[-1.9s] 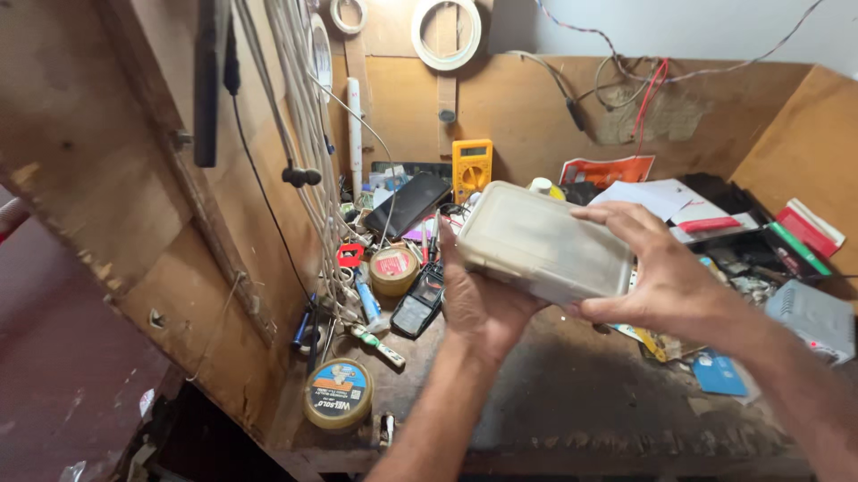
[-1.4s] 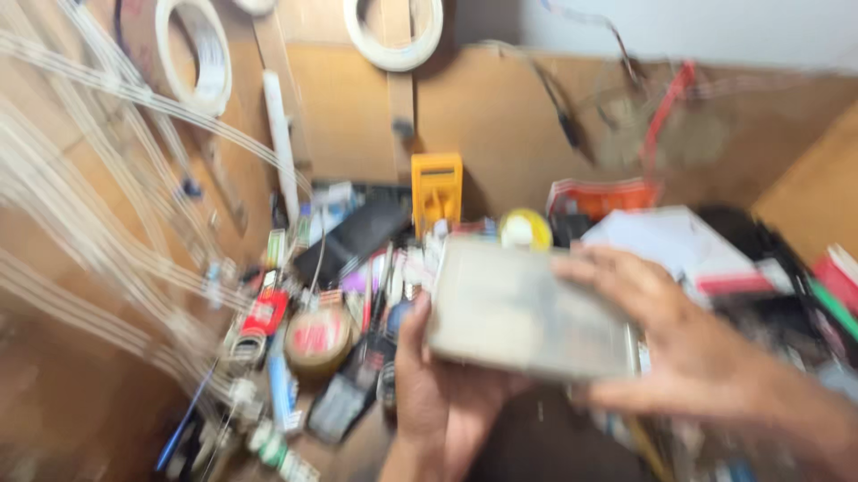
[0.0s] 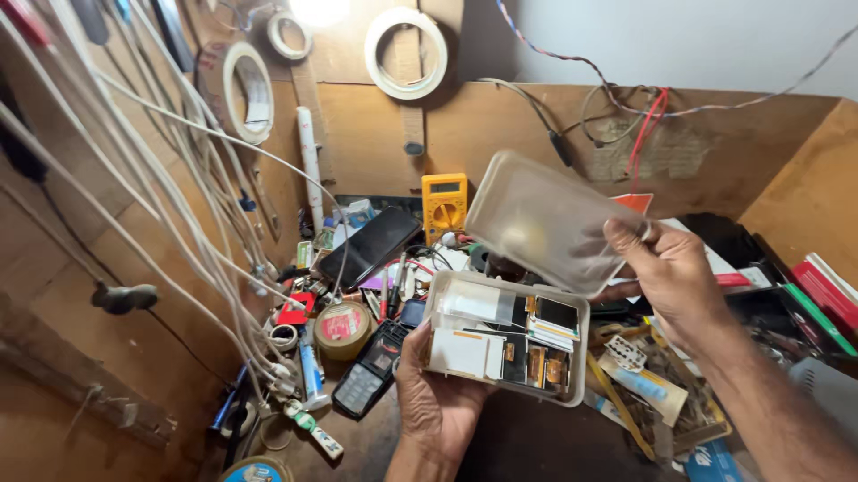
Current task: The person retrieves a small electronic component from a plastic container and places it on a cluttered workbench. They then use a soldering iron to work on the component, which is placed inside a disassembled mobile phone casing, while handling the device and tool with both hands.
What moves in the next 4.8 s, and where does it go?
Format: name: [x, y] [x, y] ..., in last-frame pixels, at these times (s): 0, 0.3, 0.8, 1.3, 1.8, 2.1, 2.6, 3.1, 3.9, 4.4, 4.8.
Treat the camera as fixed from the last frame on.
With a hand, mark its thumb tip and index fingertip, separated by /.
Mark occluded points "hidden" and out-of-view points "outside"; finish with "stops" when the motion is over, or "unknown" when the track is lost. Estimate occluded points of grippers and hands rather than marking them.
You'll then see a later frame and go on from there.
translucent plastic container: [507, 339] [501, 336] [488, 331] [479, 326] [479, 327] [480, 327] stops
translucent plastic lid: [552, 224] [514, 252] [487, 265] [479, 267] [477, 270] [478, 270] [478, 274] stops
small LCD module with QR code on back: [554, 319] [551, 317] [535, 312] [517, 317] [513, 316] [512, 302] [514, 303] [508, 307] [498, 350] [503, 347] [512, 355]
small LCD module with red stamp on back: hidden hidden hidden hidden hidden hidden hidden hidden [495, 348] [499, 341] [531, 279]
left hand: [421, 327]/[451, 306] [415, 323]/[448, 303] [403, 320]/[435, 298] [395, 316]/[422, 297] [394, 316]/[423, 297] [397, 316]/[426, 296] [398, 319]/[427, 299] stops
right hand: [612, 227]/[589, 234] [569, 251]/[552, 264] [564, 260]/[554, 271] [538, 328]/[535, 306] [527, 338]/[527, 313] [531, 319]/[529, 299] [540, 309]/[532, 288] [534, 322]/[533, 308] [512, 373]/[494, 326] [516, 369]/[508, 325] [541, 306]/[536, 277]

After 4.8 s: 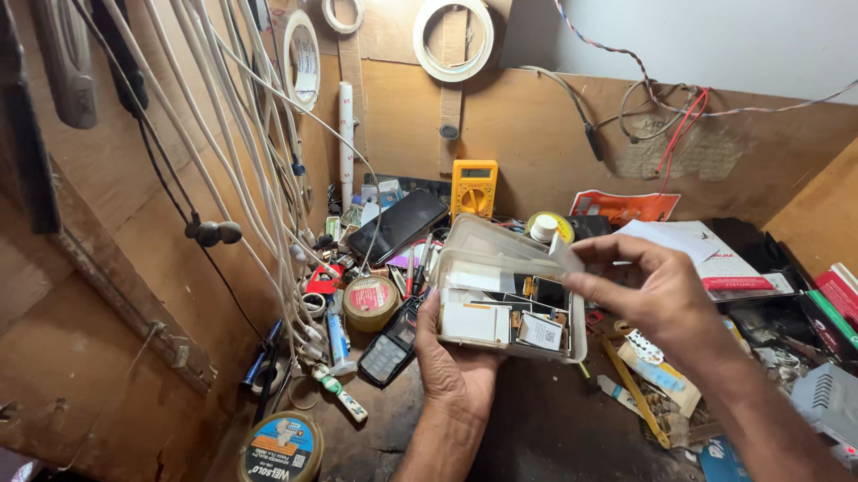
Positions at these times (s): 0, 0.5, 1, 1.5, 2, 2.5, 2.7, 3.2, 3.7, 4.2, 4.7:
small LCD module with QR code on back: [540, 332] [540, 337] [543, 337] [544, 339] [545, 340] [545, 341] [546, 338] [558, 315] [575, 320] [585, 320] [580, 310]
small LCD module with red stamp on back: [566, 258] [576, 273] [583, 281] [565, 281] [485, 314] [484, 329] [485, 328] [487, 330] [489, 330] [484, 329] [482, 332]
right hand: [575, 285]/[570, 258] [614, 273]/[590, 293] [614, 281]/[594, 292] [578, 296]/[574, 284] [503, 327]/[500, 314] [542, 352]/[548, 323] [546, 350]/[552, 322] [571, 327]/[571, 310] [594, 342]/[589, 325] [603, 349]/[596, 329] [591, 320]/[606, 307]

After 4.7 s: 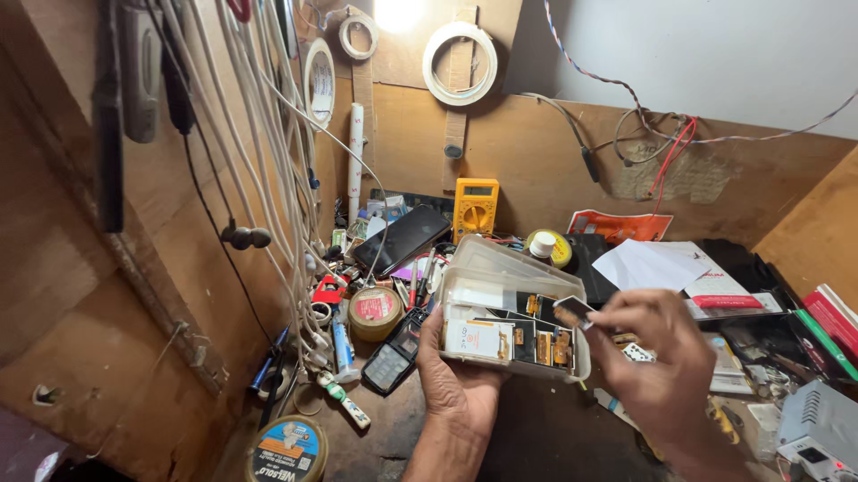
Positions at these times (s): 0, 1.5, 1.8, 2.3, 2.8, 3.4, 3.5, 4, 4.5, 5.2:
translucent plastic container: [513, 328] [490, 325] [489, 320] [483, 326] [468, 311] [502, 316] [516, 320] [526, 329] [510, 314] [544, 336]
translucent plastic lid: [516, 273] [490, 267] [487, 263] [486, 268] [466, 253] [509, 256] [529, 258] [570, 235] [515, 293] [548, 314]
small LCD module with QR code on back: [574, 312] [543, 282] [527, 259] [480, 162] [598, 294] [533, 391] stops
small LCD module with red stamp on back: [483, 340] [460, 341] [456, 336] [452, 341] [432, 330] [464, 334] [474, 335] [491, 334] hidden hidden
left hand: [434, 311]/[461, 293] [406, 315]/[438, 294] [404, 316]/[436, 296] [403, 314]/[431, 292] [381, 308]/[408, 287] [410, 303]/[443, 280] [418, 298]/[453, 278] [433, 297]/[466, 285] [416, 287]/[471, 265] [449, 288]/[494, 273]
right hand: [587, 328]/[601, 316] [567, 280]/[570, 285] [548, 263]/[542, 263] [504, 169]/[495, 171] [625, 294]/[620, 296] [605, 267]/[581, 295] [608, 250]/[574, 275] [621, 241]/[606, 227] [541, 377]/[533, 267] [563, 406]/[545, 303]

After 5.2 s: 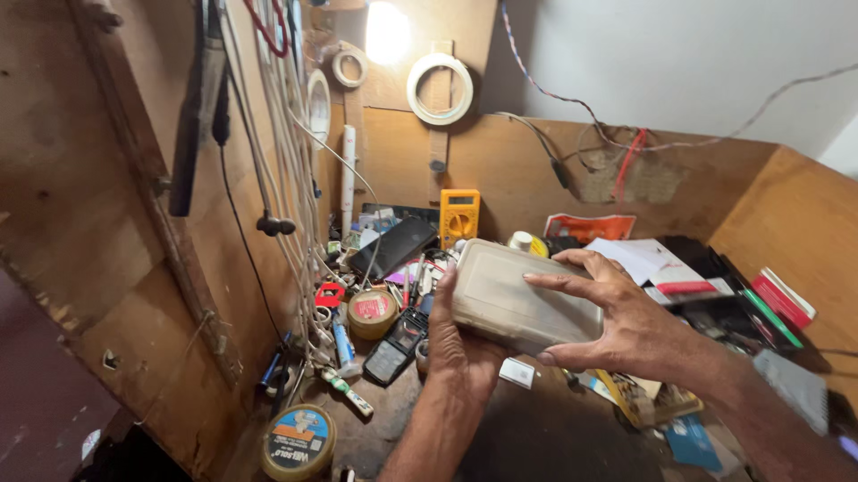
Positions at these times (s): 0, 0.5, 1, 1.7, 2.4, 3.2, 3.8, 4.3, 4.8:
translucent plastic container: [524, 311] [584, 330] [690, 382] outside hidden hidden hidden hidden hidden
translucent plastic lid: [527, 292] [589, 310] [698, 362] outside hidden hidden hidden hidden hidden
left hand: [442, 273]/[480, 264] [520, 299]/[534, 281] [596, 321]/[643, 326] outside unknown
right hand: [542, 366]/[523, 283] [656, 324]/[631, 316] [788, 381]/[755, 353] outside unknown

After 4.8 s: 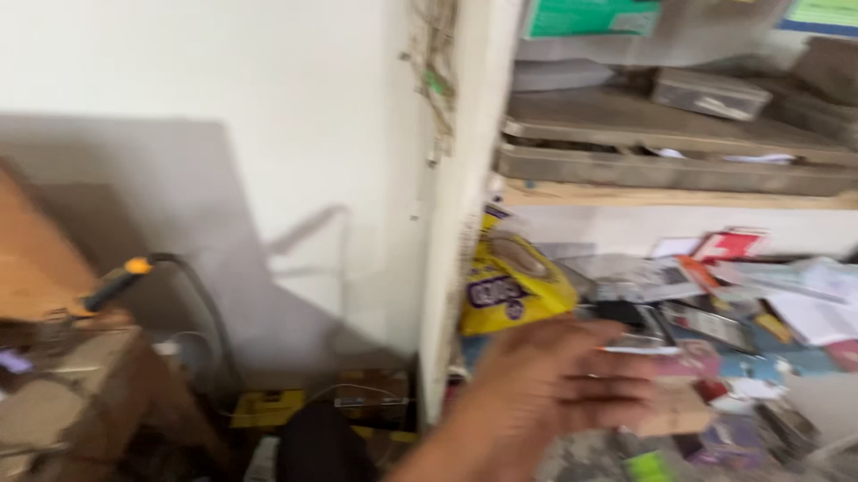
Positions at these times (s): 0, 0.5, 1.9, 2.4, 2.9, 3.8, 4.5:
left hand: [592, 328]/[612, 338] [499, 255]/[547, 260] unknown
right hand: [683, 226]/[674, 225] [576, 143]/[571, 127] unknown

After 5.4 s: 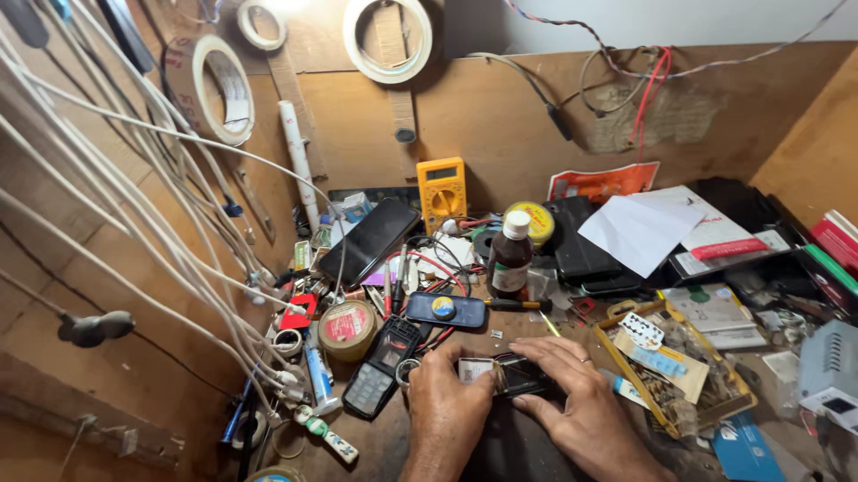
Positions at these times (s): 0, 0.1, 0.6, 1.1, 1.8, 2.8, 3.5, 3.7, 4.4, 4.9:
small LCD module with QR code on back: [477, 372] [477, 371] [474, 373] [464, 392] [477, 384] stops
disassembled black mobile phone: [507, 376] [507, 376] [505, 373] [503, 348] [503, 336] stops
left hand: [493, 371]/[475, 351] [491, 369]/[472, 357] [488, 370]/[475, 357] [477, 385]/[471, 365] [485, 382]/[471, 353] [468, 416]/[487, 380] [701, 435]/[738, 351] outside [840, 456]/outside [680, 413]/[680, 371]
right hand: [519, 407]/[516, 349] [516, 406]/[518, 350] [521, 399]/[525, 359] [512, 371]/[521, 320] [523, 408]/[518, 359] [542, 384]/[552, 347] [813, 407]/[845, 378] outside outside [841, 410]/[846, 389]

